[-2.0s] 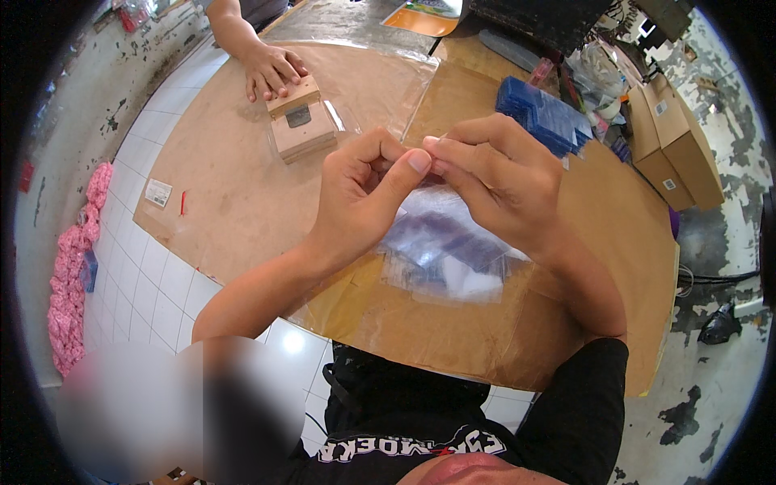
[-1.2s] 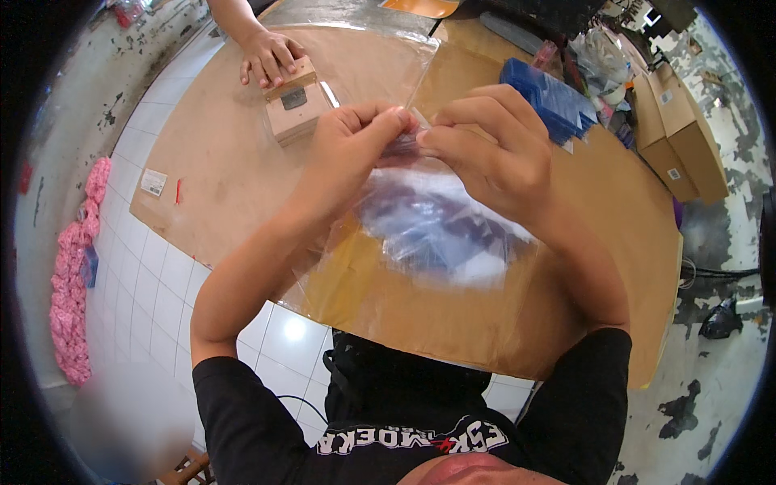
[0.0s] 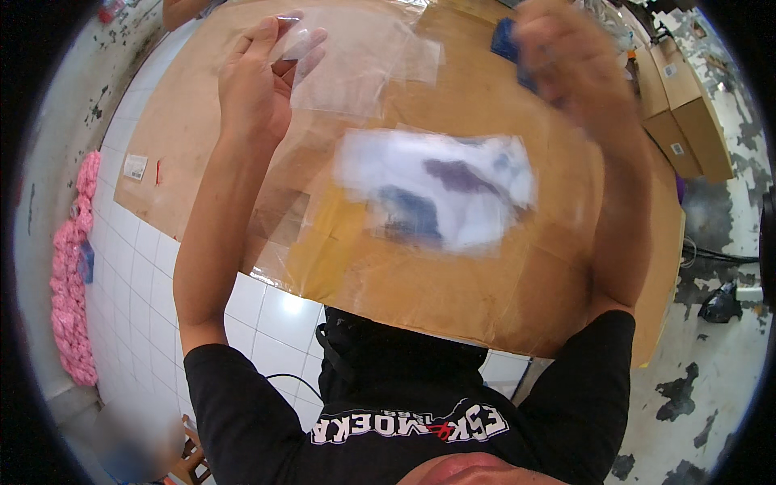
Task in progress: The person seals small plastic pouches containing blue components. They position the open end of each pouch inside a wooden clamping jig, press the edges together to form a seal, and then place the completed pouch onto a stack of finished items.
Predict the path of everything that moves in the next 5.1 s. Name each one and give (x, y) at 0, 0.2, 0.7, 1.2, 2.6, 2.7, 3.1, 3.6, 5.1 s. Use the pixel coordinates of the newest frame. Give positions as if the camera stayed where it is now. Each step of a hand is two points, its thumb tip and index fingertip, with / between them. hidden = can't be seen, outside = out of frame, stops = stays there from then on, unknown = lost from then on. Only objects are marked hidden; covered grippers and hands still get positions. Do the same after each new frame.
clear plastic sheet: (358, 61) (346, 62) (402, 82) (389, 81) (442, 111) (439, 128) (435, 158) (432, 161) (356, 47)
left hand: (269, 20)/(288, 16) (244, 22)/(261, 18) (323, 29)/(345, 29) (301, 31)/(308, 1) (408, 98)/(430, 91) (413, 106)/(434, 98) (419, 127)/(431, 122) (417, 131)/(428, 123) (295, 22)/(291, 22)
right hand: (539, 35)/(518, 40) (397, 144)/(409, 131) (438, 78)/(448, 40) (503, 67)/(501, 67) (449, 72)/(444, 56) (443, 84)/(439, 63) (445, 124)/(438, 99) (431, 115)/(434, 96) (587, 28)/(570, 26)

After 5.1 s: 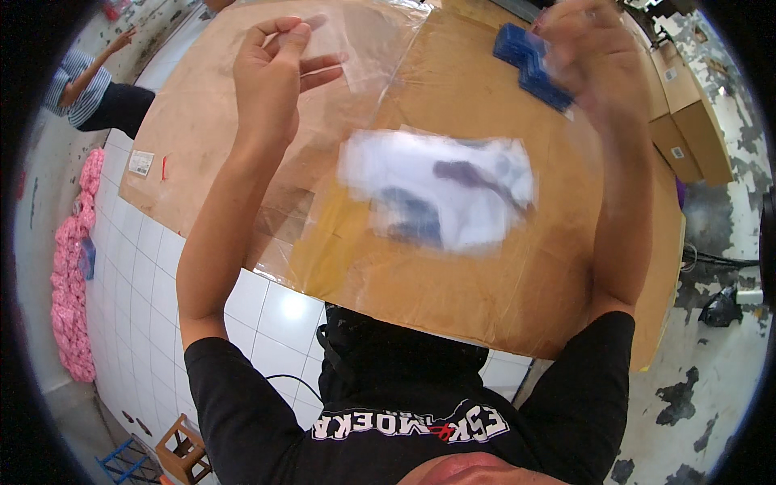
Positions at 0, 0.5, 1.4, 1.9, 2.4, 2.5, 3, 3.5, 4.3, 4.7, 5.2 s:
clear plastic sheet: (361, 51) (361, 55) (433, 149) (433, 152) (433, 152) (432, 152) (430, 152) (429, 156) (428, 93) (431, 98) (448, 129)
left hand: (303, 25)/(299, 24) (305, 23)/outside (413, 121)/(430, 89) (421, 122)/(434, 92) (416, 122)/(429, 88) (416, 121)/(429, 88) (417, 122)/(429, 88) (414, 121)/(416, 60) (370, 65)/(363, 65) (386, 63)/(380, 60) (429, 97)/(423, 90)
right hand: (582, 32)/(566, 30) (434, 154)/(426, 136) (442, 98)/(449, 86) (445, 116)/(447, 89) (452, 109)/(445, 81) (453, 116)/(444, 84) (448, 102)/(445, 84) (436, 117)/(440, 96) (621, 21)/(611, 22) (602, 3)/(592, 2) (440, 69)/(441, 55)

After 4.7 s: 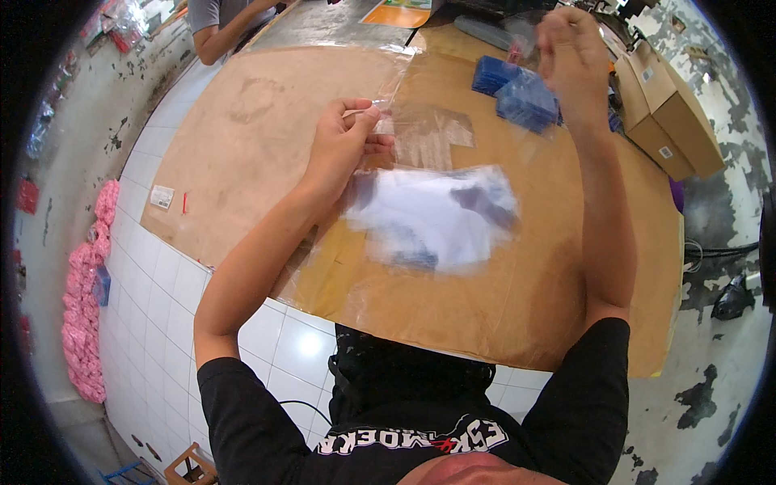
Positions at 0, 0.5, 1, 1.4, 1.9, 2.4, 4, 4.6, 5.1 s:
clear plastic sheet: (418, 136) (440, 166) (326, 140) (275, 124) (281, 105) (277, 101) (273, 108) stops
left hand: (375, 109)/(372, 105) (407, 137)/(404, 131) (323, 131)/(321, 146) (285, 116)/(284, 133) (281, 112)/(279, 127) (276, 107)/(276, 120) (272, 113)/(271, 109) stops
right hand: (554, 20)/(546, 21) (414, 111)/(414, 99) (393, 117)/(401, 119) (342, 90)/(352, 95) (336, 85)/(346, 89) (334, 79)/(343, 86) (339, 81)/(341, 76) stops

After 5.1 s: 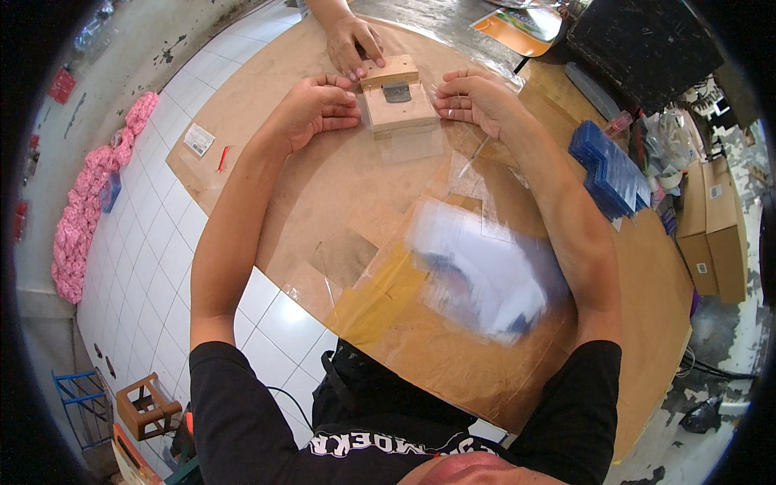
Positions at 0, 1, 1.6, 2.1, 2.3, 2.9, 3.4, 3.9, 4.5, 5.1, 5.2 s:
clear plastic sheet: (403, 119) (436, 132) stops
clear plastic sheet: hidden hidden hidden (528, 196) (532, 198) (524, 265) (521, 269) (518, 280) (530, 206) (481, 166) (477, 174)
left hand: (352, 93)/(349, 86) (339, 84)/(336, 81) (419, 107)/(412, 99) (511, 134)/(509, 104) (515, 174)/(516, 163) (523, 223)/(534, 210) (520, 227)/(527, 219) (525, 217)/(540, 177) (482, 126)/(476, 121) (453, 88)/(436, 63) (462, 94)/(458, 92)
right hand: (441, 84)/(443, 78) (455, 69)/(452, 69) (524, 211)/(521, 161) (555, 181)/(552, 177) (571, 186)/(567, 185) (544, 217)/(555, 213) (541, 219)/(552, 224) (534, 216)/(551, 215) (678, 217)/(665, 195) (488, 245)/(484, 228) (489, 257)/(490, 239)

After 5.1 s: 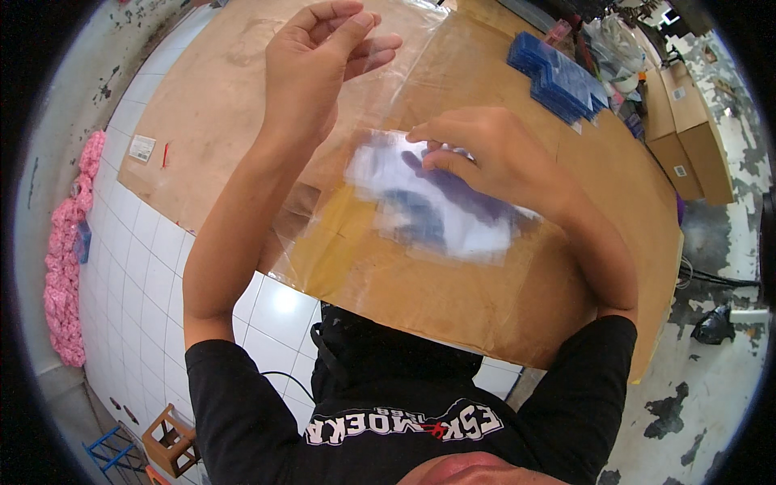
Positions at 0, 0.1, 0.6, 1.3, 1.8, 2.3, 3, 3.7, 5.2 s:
clear plastic sheet: (406, 85) (401, 92) (477, 160) (472, 174) (476, 178) (475, 186) (474, 188) (471, 189) (464, 127)
left hand: (357, 17)/(339, 2) (366, 18)/(364, 20) (470, 117)/(458, 109) (460, 122)/(469, 112) (466, 129)/(469, 123) (470, 136)/(469, 145) (460, 151)/(465, 145) (455, 146)/(462, 143) (413, 65)/(414, 81)
right hand: (431, 160)/(423, 144) (434, 171)/(431, 153) (492, 95)/(497, 77) (484, 116)/(489, 99) (484, 113)/(483, 105) (489, 140)/(497, 128) (495, 146)/(498, 132) (491, 144)/(496, 135) (592, 65)/(587, 53)

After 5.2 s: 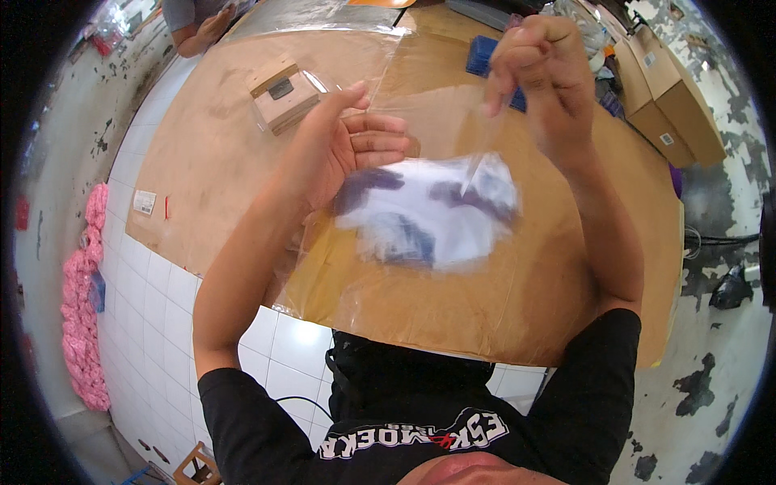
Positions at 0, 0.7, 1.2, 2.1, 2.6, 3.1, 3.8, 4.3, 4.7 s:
clear plastic sheet: (418, 145) (406, 171) (417, 192) (422, 196) (448, 212) (448, 214) (446, 218) stops
left hand: (366, 96)/(372, 110) (380, 127)/(377, 125) (395, 164)/(387, 157) (416, 150)/(415, 161) (401, 236)/(401, 229) (402, 235)/(402, 229) (401, 234)/(402, 229) (406, 232)/(406, 227) (407, 232)/(404, 227)
right hand: (526, 53)/(519, 42) (673, 38)/(667, 35) (653, 20)/(646, 18) (411, 144)/(411, 132) (462, 188)/(464, 164) (471, 175)/(468, 156) (485, 199)/(471, 156) (484, 197)/(467, 158) (471, 193)/(465, 170)

